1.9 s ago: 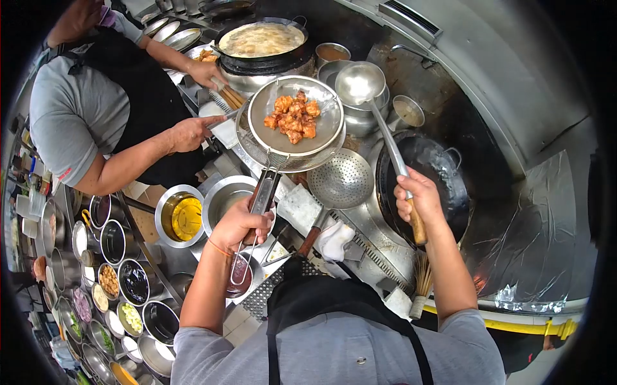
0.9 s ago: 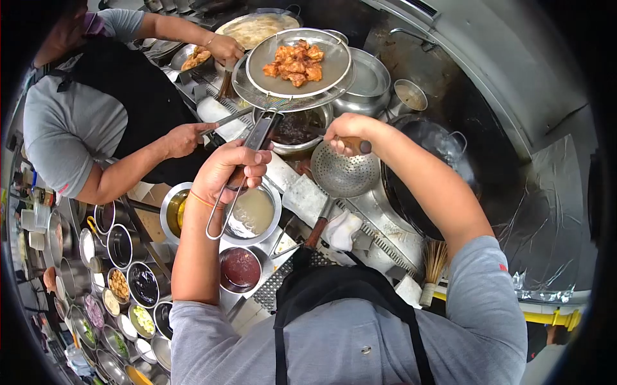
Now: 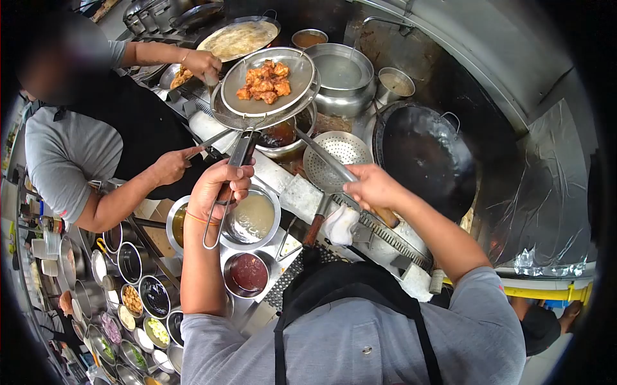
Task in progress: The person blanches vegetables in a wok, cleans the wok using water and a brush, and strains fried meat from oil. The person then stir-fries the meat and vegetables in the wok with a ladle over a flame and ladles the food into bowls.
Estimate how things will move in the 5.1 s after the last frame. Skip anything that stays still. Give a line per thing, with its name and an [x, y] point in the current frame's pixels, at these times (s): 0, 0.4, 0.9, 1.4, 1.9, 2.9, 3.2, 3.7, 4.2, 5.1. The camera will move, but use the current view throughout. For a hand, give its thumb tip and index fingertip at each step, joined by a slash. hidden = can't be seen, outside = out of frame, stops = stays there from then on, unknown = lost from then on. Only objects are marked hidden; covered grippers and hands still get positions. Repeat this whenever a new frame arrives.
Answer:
fine mesh strainer with metal handle: [267, 83] [275, 81] [277, 101] [277, 110] stops
wire skimmer with wooden handle: [264, 92] [268, 94] [273, 112] [273, 118] stops
long steel ladle with wooden grip: [278, 134] [298, 129] [344, 142] [414, 153] [422, 160] hidden hidden hidden hidden hidden
batch of fried meat pieces: [264, 82] [272, 81] [273, 102] [276, 110] stops
left hand: [239, 170]/[252, 160] [245, 169]/[260, 160] [253, 183]/[261, 176] [244, 125]/[239, 130] [264, 95]/[255, 91] outside outside outside outside outside
right hand: [347, 185]/[341, 173] [385, 211]/[376, 186] [413, 249]/[414, 223] [437, 246]/[443, 224] [441, 245]/[451, 223] outside outside outside outside outside

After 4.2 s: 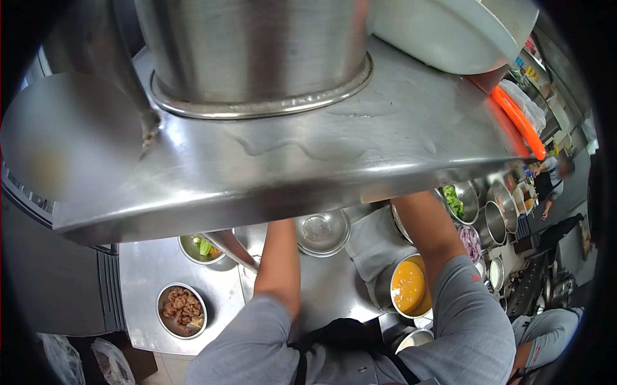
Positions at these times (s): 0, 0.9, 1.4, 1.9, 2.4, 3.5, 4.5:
left hand: [281, 157]/[281, 154] [305, 131]/[302, 128] [309, 131]/[305, 126] [311, 148]/[306, 140] [393, 225]/[400, 208] outside outside
right hand: [364, 160]/[367, 155] [361, 159]/[366, 153] [361, 157]/[366, 151] [353, 162]/[359, 151] [415, 230]/[410, 215] unknown

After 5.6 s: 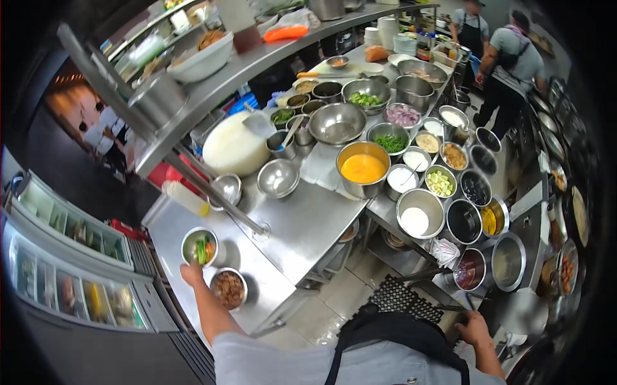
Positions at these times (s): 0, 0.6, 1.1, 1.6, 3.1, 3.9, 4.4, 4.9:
fine mesh strainer with metal handle: [567, 269] [567, 269] [567, 269] [567, 269] [567, 269] [567, 269] [564, 322] hidden
long steel ladle with wooden grip: [469, 302] [513, 353] [530, 379] hidden hidden hidden hidden hidden
batch of fried meat pieces: [567, 271] [567, 271] [567, 271] [567, 271] [567, 271] [567, 271] [562, 320] [514, 378]
small steel vegetable bowl: [201, 247] [237, 241] [547, 328] hidden [267, 173] hidden hidden hidden
chopped mixed vegetables: [202, 250] [239, 244] [537, 322] [520, 375] [520, 375] [520, 375] [520, 375] hidden
left hand: [191, 258]/[189, 264] [238, 261]/[241, 253] [541, 327]/[544, 324] unknown
right hand: [458, 325]/[466, 312] [511, 360]/[520, 355] outside unknown

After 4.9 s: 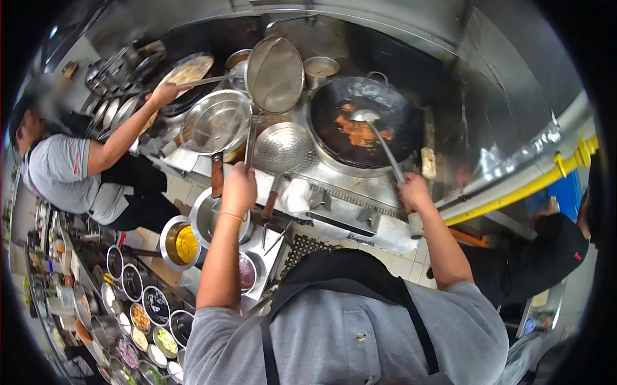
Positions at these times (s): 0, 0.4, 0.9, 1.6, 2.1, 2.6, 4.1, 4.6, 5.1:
fine mesh strainer with metal handle: [275, 75] [225, 116] stops
long steel ladle with wooden grip: [364, 116] [376, 157] [376, 157] [367, 111] [393, 132] [388, 105] [380, 143] [423, 121] [374, 137]
batch of fried meat pieces: [360, 130] [360, 130] [360, 130] [360, 130] [355, 131] [355, 99] [354, 127] [360, 118] [354, 149]
chopped mixed vegetables: hidden hidden hidden hidden [365, 123] [383, 94] [371, 131] [373, 133] [363, 170]
black wok: [363, 123] [363, 123] [363, 123] [363, 123] [366, 121] [368, 137] [368, 135] [369, 139] [370, 152]
folded white cloth: [296, 195] [296, 195] [296, 195] [305, 186] [363, 165] [367, 210] [369, 181] [358, 190] [349, 207]
left hand: [251, 172]/[248, 173] [183, 188]/[181, 191] [289, 298]/[284, 296] [311, 183]/[307, 177] [364, 152]/[368, 155] [369, 189]/[374, 190] [374, 170]/[375, 171] [364, 177]/[364, 180] [356, 196]/[358, 197]
right hand: [401, 181]/[405, 172] [363, 220]/[363, 204] [378, 260]/[378, 248] [401, 178]/[405, 160] [435, 224]/[436, 208] [421, 190]/[425, 170] [436, 214]/[433, 194] [448, 174]/[448, 180] [417, 208]/[406, 210]

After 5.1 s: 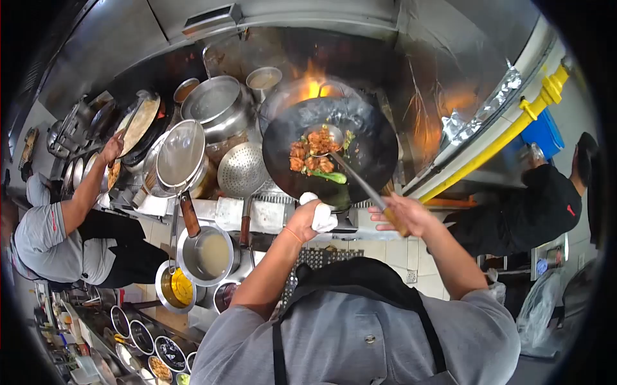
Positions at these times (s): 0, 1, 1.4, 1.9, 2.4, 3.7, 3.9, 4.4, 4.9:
long steel ladle with wooden grip: [325, 140] [356, 167] [426, 333] outside hidden [466, 365] [461, 363] outside outside
batch of fried meat pieces: [314, 152] [339, 180] [394, 323] outside hidden [452, 351] [452, 347] outside outside
chopped mixed vegetables: [328, 171] [343, 198] [380, 336] outside outside [439, 371] [438, 375] [449, 379] outside
black wok: [330, 152] [349, 167] [389, 302] outside outside [454, 380] [453, 379] [455, 384] outside
folded white cloth: [320, 215] [306, 236] [308, 356] outside [425, 384] [425, 366] [424, 367] [422, 370] [422, 373]
left hand: [325, 202]/[327, 202] [315, 222]/[319, 226] [318, 349]/[318, 350] outside outside [428, 369]/[428, 370] [428, 369]/[428, 371] [428, 372]/[426, 373] [426, 375]/[424, 377]
right hand: [389, 197]/[379, 202] [361, 226]/[364, 231] [413, 373]/[408, 376] outside outside outside outside outside outside

